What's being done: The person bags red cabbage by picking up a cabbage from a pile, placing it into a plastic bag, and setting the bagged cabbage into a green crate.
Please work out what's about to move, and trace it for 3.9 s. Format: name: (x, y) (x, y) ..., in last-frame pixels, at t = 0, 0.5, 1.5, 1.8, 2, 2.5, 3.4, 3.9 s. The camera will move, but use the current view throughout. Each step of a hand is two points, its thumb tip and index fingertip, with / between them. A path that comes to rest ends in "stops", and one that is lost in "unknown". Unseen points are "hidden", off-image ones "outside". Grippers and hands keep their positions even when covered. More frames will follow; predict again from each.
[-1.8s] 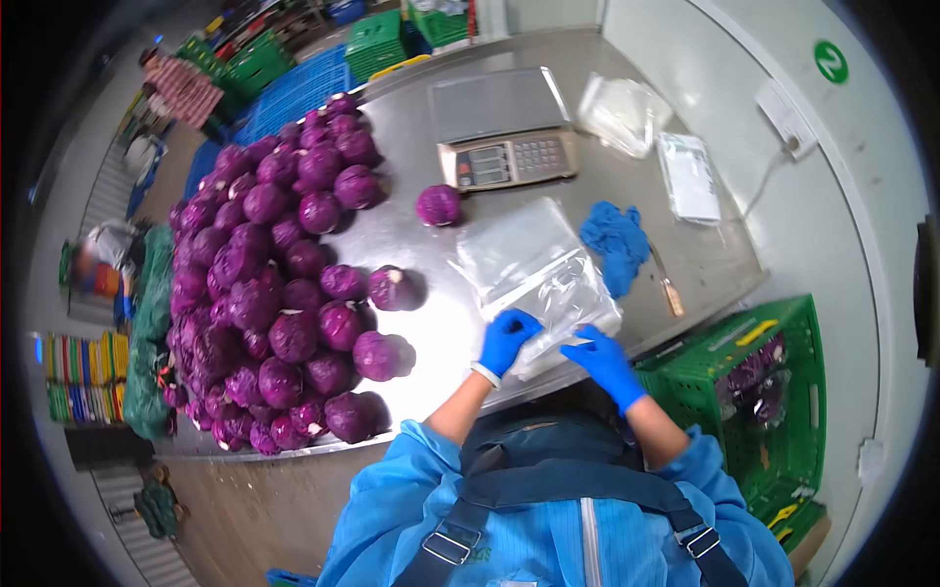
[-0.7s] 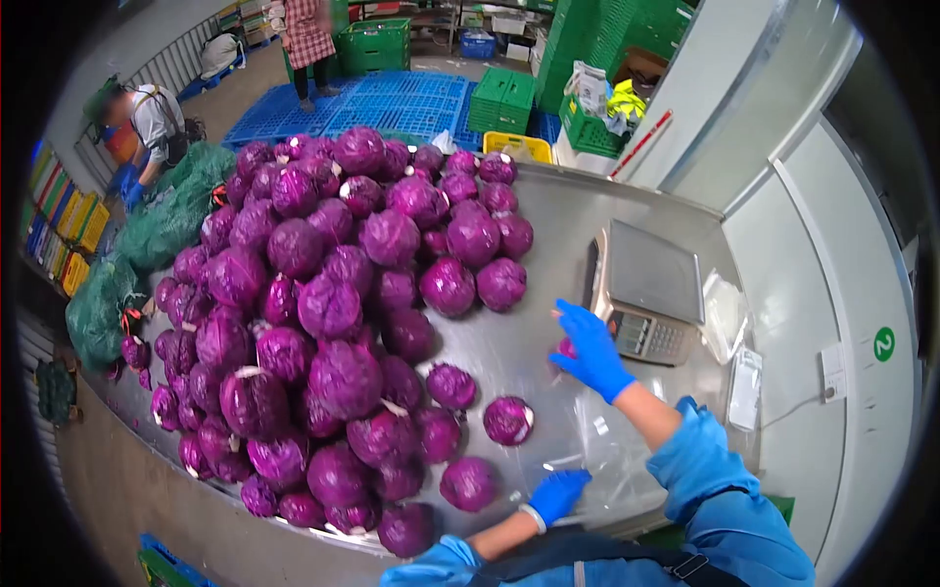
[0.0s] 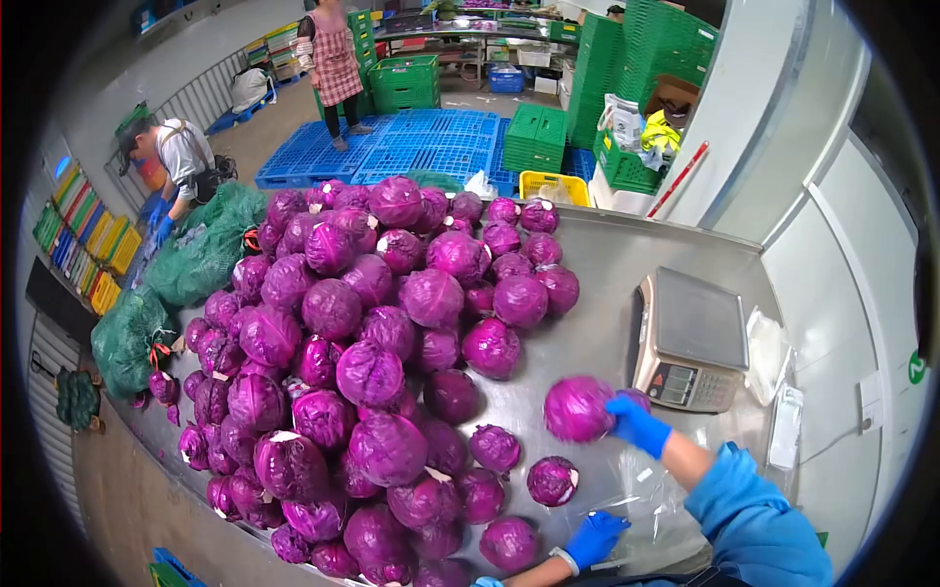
red cabbage: (577, 409) (641, 555) (597, 578) (580, 582) (569, 578) (559, 572) (559, 572) (564, 578)
clear plastic bag: (640, 506) (653, 517) outside outside outside outside outside outside
left hand: (613, 537)/(629, 522) (634, 574)/(643, 535) outside outside outside outside outside outside
right hand: (602, 407)/(587, 397) (653, 567)/(655, 541) outside outside outside outside outside outside

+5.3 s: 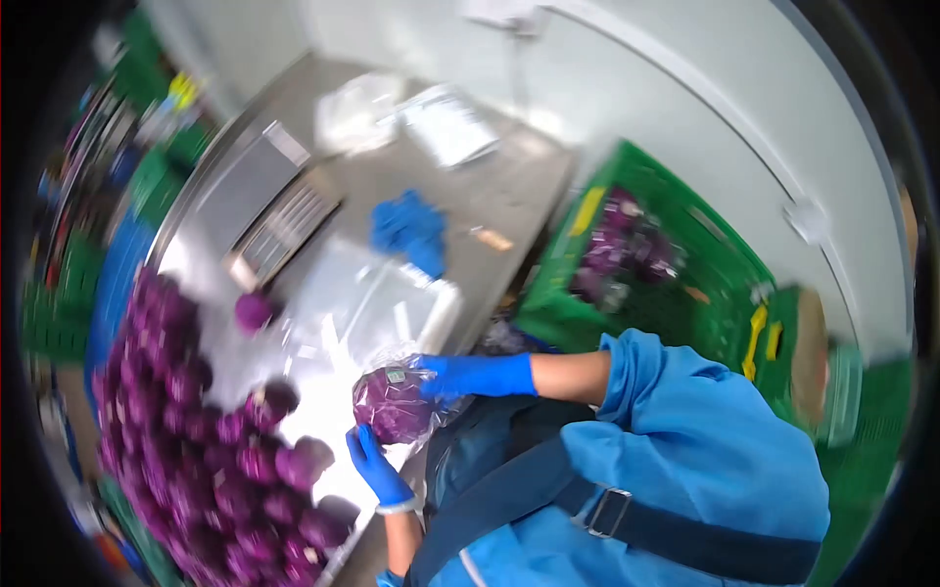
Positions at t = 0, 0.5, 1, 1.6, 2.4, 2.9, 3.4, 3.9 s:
red cabbage: (394, 404) (644, 294) (633, 285) (634, 268) stops
red cabbage: (161, 345) (161, 345) (161, 345) (161, 345) (163, 347) (205, 377) (337, 396) (314, 435)
clear plastic bag: (399, 399) (640, 294) (631, 287) (637, 271) stops
clear plastic bag: hidden hidden hidden (350, 375) (341, 384) (341, 365) (317, 388) (318, 433)
left hand: (365, 431)/(364, 422) (563, 327)/(560, 303) (388, 353)/(385, 347) (339, 397)/(336, 395) (339, 407)/(336, 394) (342, 402)/(340, 391) (343, 424)/(307, 394) (349, 470)/(325, 439)
right hand: (415, 391)/(401, 374) (684, 297)/(664, 280) (649, 300)/(650, 297) (373, 393)/(380, 387) (146, 337)/(166, 336) (195, 351)/(193, 367) (339, 413)/(337, 367) (344, 395)/(341, 385)

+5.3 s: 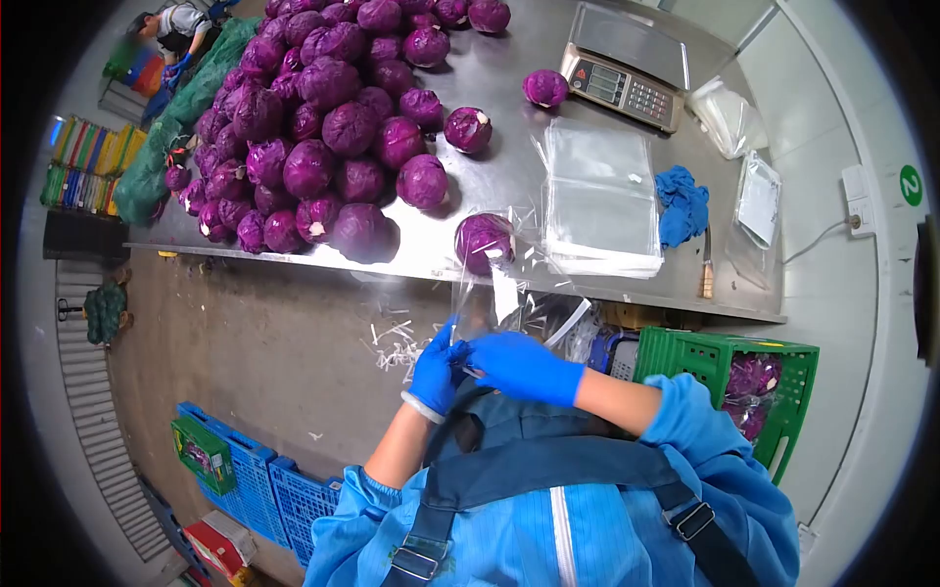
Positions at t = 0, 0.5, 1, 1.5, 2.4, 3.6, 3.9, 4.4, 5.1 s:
red cabbage: (483, 244) (483, 244) (495, 242) (474, 236) (646, 247) hidden hidden hidden hidden
small red cabbage: (420, 107) (420, 107) (420, 107) (420, 107) (420, 107) (420, 107) (420, 107) (420, 107) (559, 182)
clear plastic bag: (496, 276) (493, 278) (492, 243) (466, 245) (644, 248) hidden hidden hidden hidden
clear plastic bag: hidden hidden hidden hidden hidden (611, 212) (566, 195) (532, 174) (528, 154)
left hand: (460, 346)/(459, 319) (416, 318)/(391, 278) (430, 238)/(458, 253) (434, 247)/(460, 258) (613, 251)/(607, 213) (595, 206)/(593, 203) (554, 193)/(567, 187) (540, 186)/(545, 176) (539, 190)/(548, 164)
right hand: (482, 379)/(485, 365) (595, 321)/(584, 278) (543, 218)/(542, 246) (472, 259)/(462, 214) (642, 282)/(659, 248) (742, 365)/(749, 359) (574, 244)/(578, 227) (429, 109)/(427, 82) (590, 145)/(533, 158)

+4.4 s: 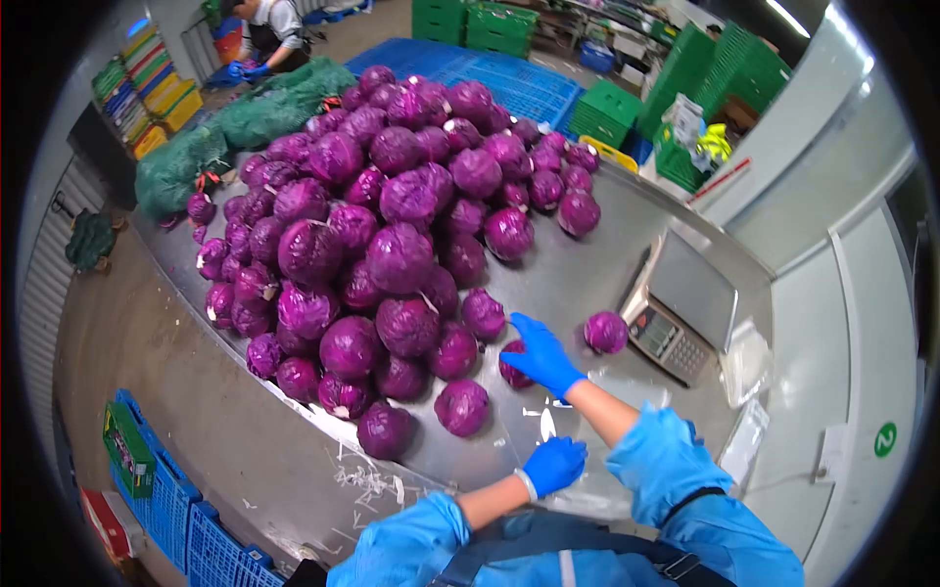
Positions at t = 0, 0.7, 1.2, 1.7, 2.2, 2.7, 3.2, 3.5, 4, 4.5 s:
small red cabbage: (482, 314) (597, 481) (566, 470) (513, 442) (510, 433) (503, 431) (495, 430) (513, 438) (543, 442) (550, 454)
red cabbage: hidden hidden hidden hidden hidden (424, 106) (554, 426) (572, 479) (559, 488) (531, 494)
clear plastic bag: (573, 448) (578, 436) (575, 464) (535, 462) (540, 429) (548, 397) (517, 431) (516, 452) (565, 489) (540, 498)
left hand: (576, 462)/(583, 453) (576, 473)/(592, 450) (562, 518)/(606, 481) (531, 486)/(555, 433) (522, 461)/(551, 420) (531, 444)/(548, 408) (525, 439)/(530, 394) (530, 498)/(555, 451) (553, 522)/(607, 497) (480, 528)/(485, 502)
right hand: (504, 355)/(511, 318) (640, 470)/(586, 454) (586, 489)/(588, 469) (559, 405)/(558, 380) (397, 145)/(426, 109) (396, 104)/(401, 98) (572, 406)/(531, 395) (572, 479)/(573, 461) (598, 493)/(604, 500) (563, 542)/(567, 548)

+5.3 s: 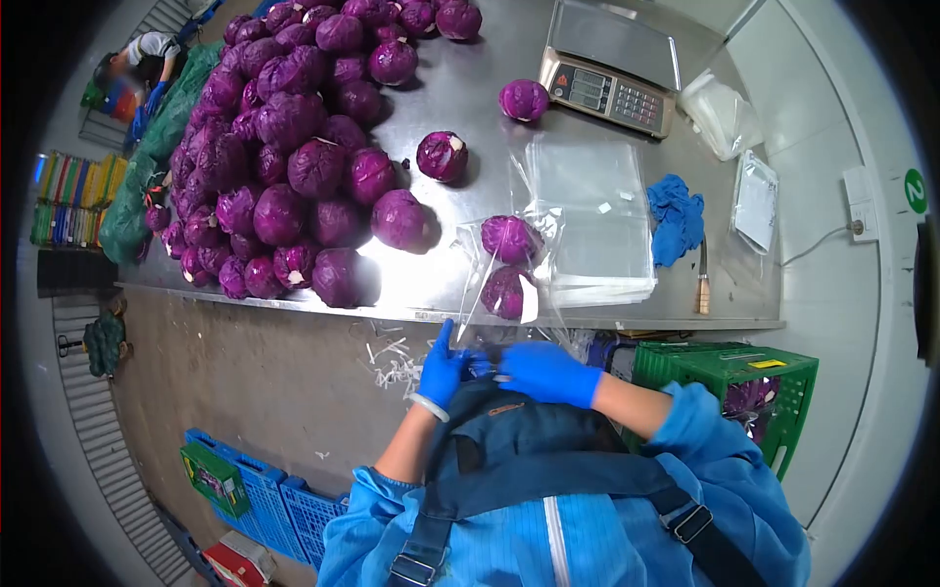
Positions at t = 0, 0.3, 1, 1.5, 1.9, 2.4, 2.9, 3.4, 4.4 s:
small red cabbage: (508, 239) (508, 239) (520, 277) (520, 284) (514, 287) (533, 227) (741, 448) (733, 460) (732, 460)
red cabbage: (508, 292) (508, 292) (506, 326) (501, 329) (496, 333) (529, 283) (769, 475) (715, 486) (712, 486)
clear plastic bag: (505, 286) (513, 287) (519, 293) (522, 291) (516, 298) (586, 263) (776, 472) (734, 477) (732, 477)
left hand: (468, 355)/(448, 322) (451, 366)/(431, 330) (462, 305)/(478, 314) (464, 308)/(474, 318) (471, 308)/(477, 297) (535, 276)/(544, 255) (748, 457)/(785, 445) (591, 334)/(601, 327) (552, 308)/(558, 302)
right hand: (502, 385)/(506, 373) (626, 442)/(623, 436) (573, 291)/(559, 311) (526, 342)/(520, 310) (516, 349)/(514, 309) (630, 273)/(621, 245) (792, 503)/(799, 473) (750, 470)/(750, 463) (729, 469)/(753, 469)

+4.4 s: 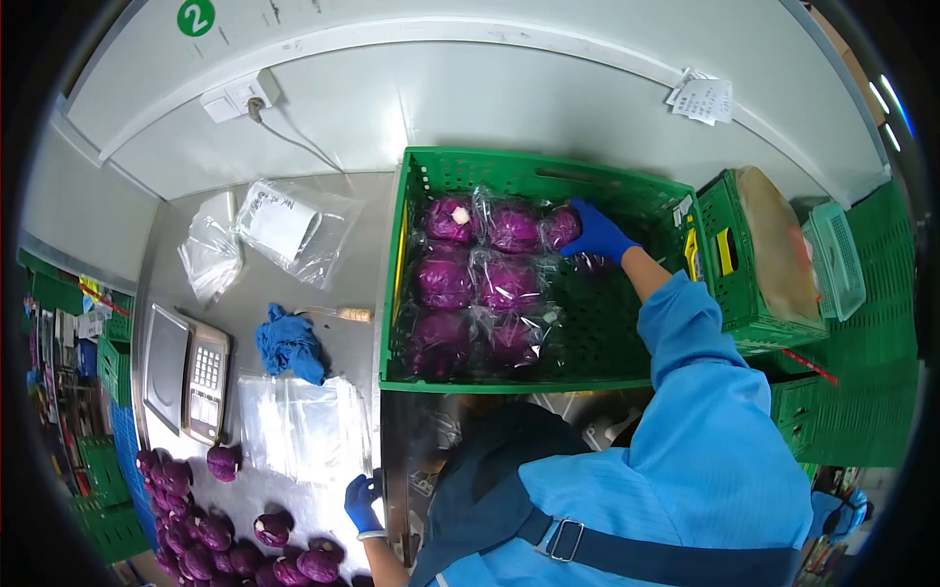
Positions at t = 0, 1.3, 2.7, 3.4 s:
red cabbage: hidden hidden (337, 531) (327, 564)
clear plastic bag: hidden (314, 527) (324, 562) (322, 568)
left hand: (364, 486)/(362, 477) (330, 531)/(323, 527) (348, 560)/(318, 563) (343, 554)/(299, 546)
right hand: (563, 252)/(572, 200) (338, 508)/(322, 503) (310, 528)/(320, 528) (307, 527)/(285, 529)

